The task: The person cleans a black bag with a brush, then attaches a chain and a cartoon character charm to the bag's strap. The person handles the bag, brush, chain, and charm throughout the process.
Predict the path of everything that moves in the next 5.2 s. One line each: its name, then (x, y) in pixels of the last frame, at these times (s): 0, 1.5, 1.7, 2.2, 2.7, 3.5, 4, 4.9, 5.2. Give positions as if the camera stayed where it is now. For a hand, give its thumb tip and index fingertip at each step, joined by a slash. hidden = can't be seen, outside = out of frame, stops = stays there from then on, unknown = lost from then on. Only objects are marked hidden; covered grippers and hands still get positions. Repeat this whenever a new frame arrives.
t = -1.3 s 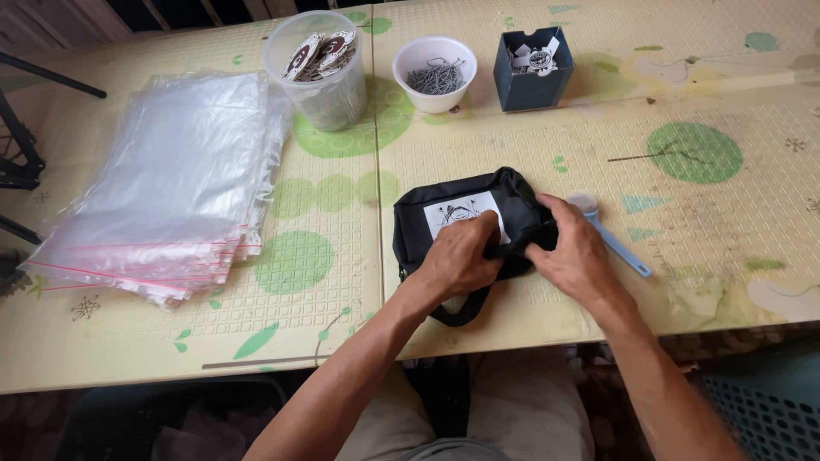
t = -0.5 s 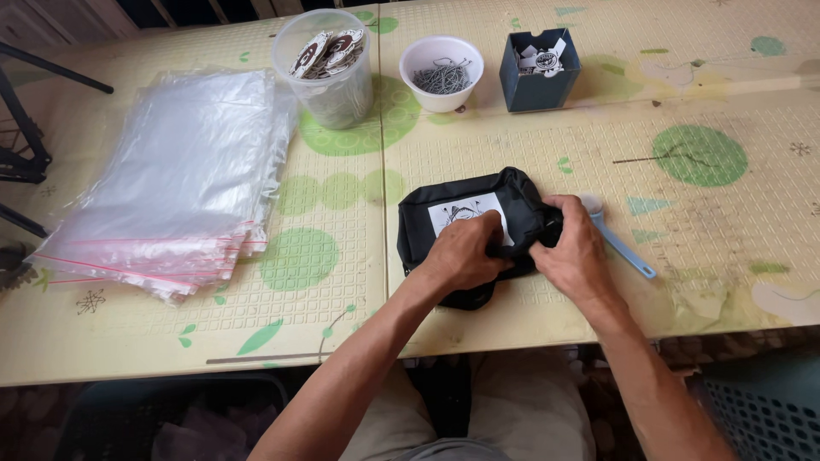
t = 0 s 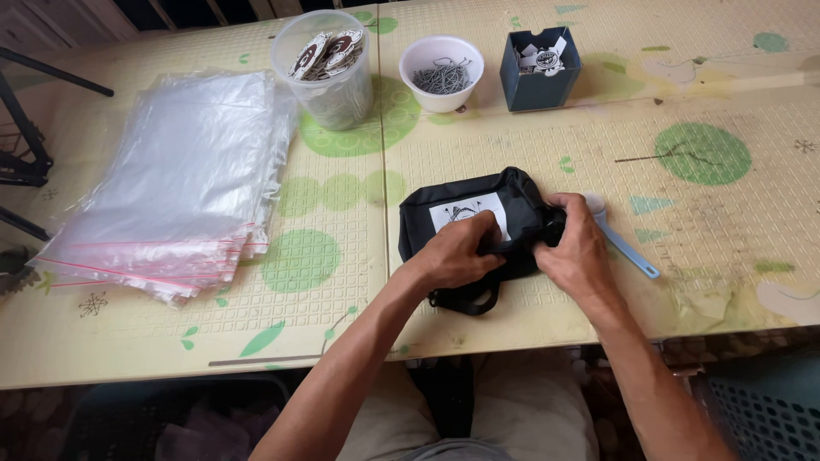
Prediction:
black pouch bag with white cartoon label: (473, 228) (473, 223) (474, 223) (473, 228) (476, 230) (472, 230) (465, 232) (452, 220) (453, 221)
left hand: (498, 262)/(494, 244) (501, 251)/(501, 250) (503, 253)/(503, 255) (510, 242)/(482, 255) (456, 290)/(458, 276) (456, 287)/(457, 274) (440, 285)/(446, 283) (491, 261)/(493, 259) (488, 263)/(489, 265)
right hand: (538, 240)/(552, 197) (530, 242)/(548, 195) (521, 236)/(543, 190) (549, 252)/(542, 198) (477, 288)/(491, 283) (470, 279)/(470, 281) (504, 273)/(512, 283) (524, 248)/(532, 222) (524, 247)/(531, 223)

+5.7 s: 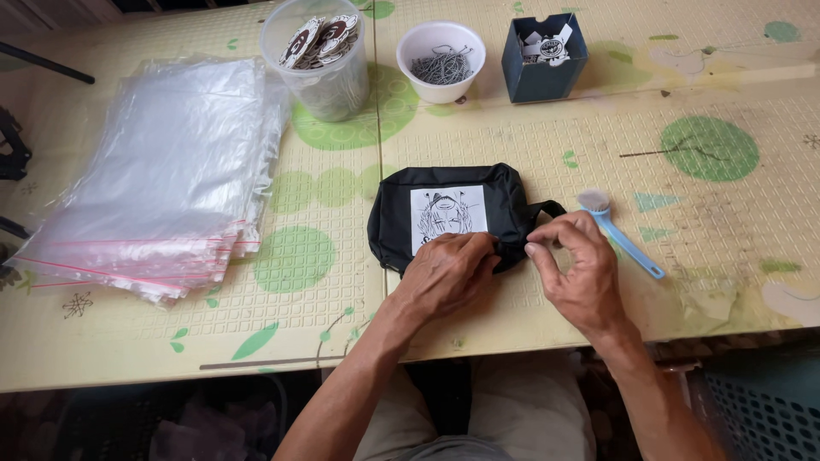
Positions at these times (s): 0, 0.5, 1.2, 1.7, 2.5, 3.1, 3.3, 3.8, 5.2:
small silver ball chain: hidden hidden hidden hidden hidden hidden hidden (469, 61) (451, 133)
left hand: (489, 258)/(488, 259) (495, 261)/(491, 263) (504, 237)/(492, 212) (476, 219)/(461, 182) (470, 215)/(458, 183) (447, 176)/(444, 179) (442, 172)/(441, 176) (439, 173)/(438, 176) (420, 133)/(420, 119)
right hand: (530, 243)/(531, 242) (518, 256)/(519, 258) (499, 206)/(503, 171) (492, 208)/(478, 185) (473, 209)/(477, 182) (472, 42)/(475, 29) (477, 54)/(476, 44) (464, 41)/(462, 35) (454, 133)/(454, 132)

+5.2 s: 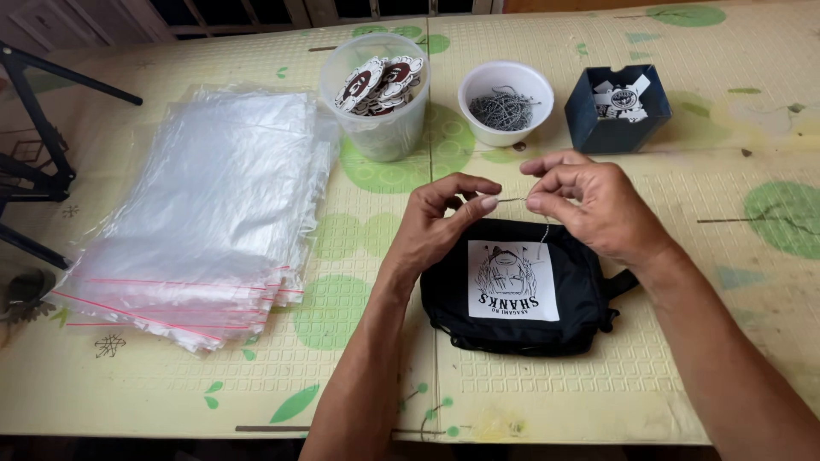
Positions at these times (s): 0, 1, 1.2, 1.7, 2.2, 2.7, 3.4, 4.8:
small silver ball chain: (529, 205) (509, 213) (503, 206) (506, 207) (500, 211) (498, 216) (507, 212) (604, 379)
left hand: (496, 203)/(496, 187) (507, 198)/(501, 190) (504, 193)/(501, 192) (513, 193)/(508, 194) (498, 194)/(489, 186) (492, 203)/(483, 190) (499, 207)/(485, 194) (572, 351)/(572, 332)
right hand: (532, 204)/(530, 201) (522, 203)/(509, 188) (512, 208)/(505, 195) (507, 209)/(501, 202) (505, 218)/(500, 212) (503, 221)/(498, 218) (521, 204)/(510, 201) (612, 383)/(607, 392)

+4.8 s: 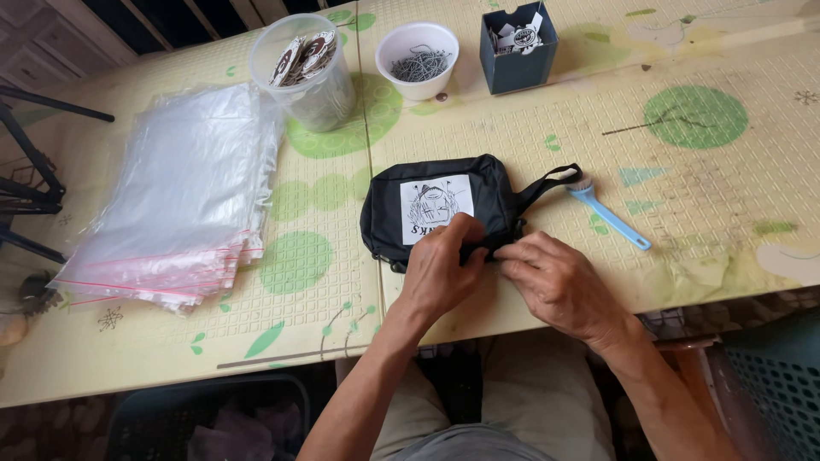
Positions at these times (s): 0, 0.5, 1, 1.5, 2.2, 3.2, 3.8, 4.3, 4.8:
left hand: (482, 253)/(478, 235) (480, 257)/(479, 240) (476, 255)/(480, 252) (494, 254)/(489, 257) (492, 247)/(484, 244) stops
right hand: (500, 262)/(499, 271) (503, 266)/(507, 273) (501, 269)/(502, 279) (503, 271)/(507, 281) (514, 268)/(509, 276) (505, 250)/(510, 254) (502, 250)/(507, 254) (500, 250)/(507, 251) (497, 249)/(502, 249)

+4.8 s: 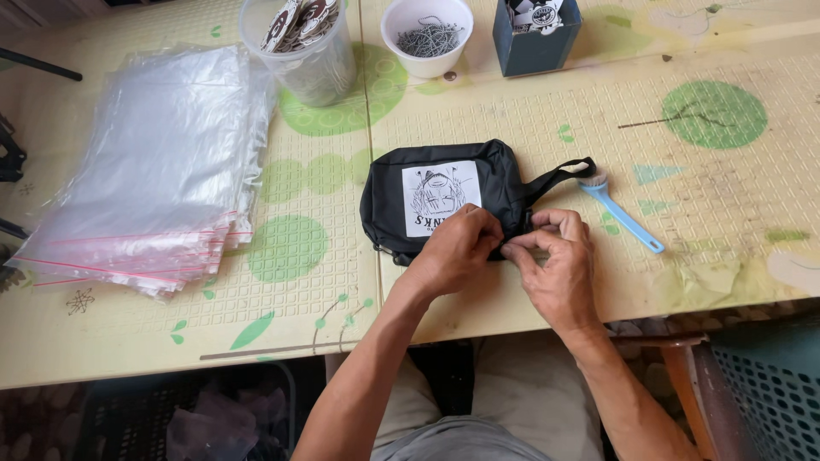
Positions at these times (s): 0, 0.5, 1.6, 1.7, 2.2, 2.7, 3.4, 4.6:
left hand: (491, 239)/(497, 240) (496, 240)/(497, 240) (494, 238)/(494, 236) (493, 238)/(492, 236) (494, 233)/(493, 235) (494, 235)/(493, 237) (495, 236)/(494, 237) (498, 236)/(494, 221)
right hand: (505, 245)/(512, 245) (504, 246)/(512, 246) (515, 236)/(511, 231) (513, 236)/(509, 233) (508, 235)/(510, 234) (506, 241)/(507, 244) (521, 234)/(511, 232) (509, 235)/(506, 237)

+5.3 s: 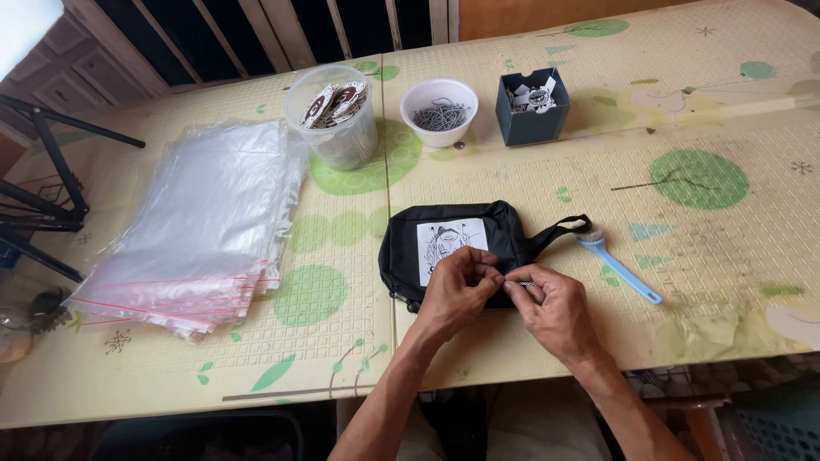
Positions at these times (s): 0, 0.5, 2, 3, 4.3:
left hand: (500, 281)/(498, 265) (499, 278)/(494, 261) (498, 274)/(493, 259) (406, 170)/(401, 167) (351, 155)/(333, 124)

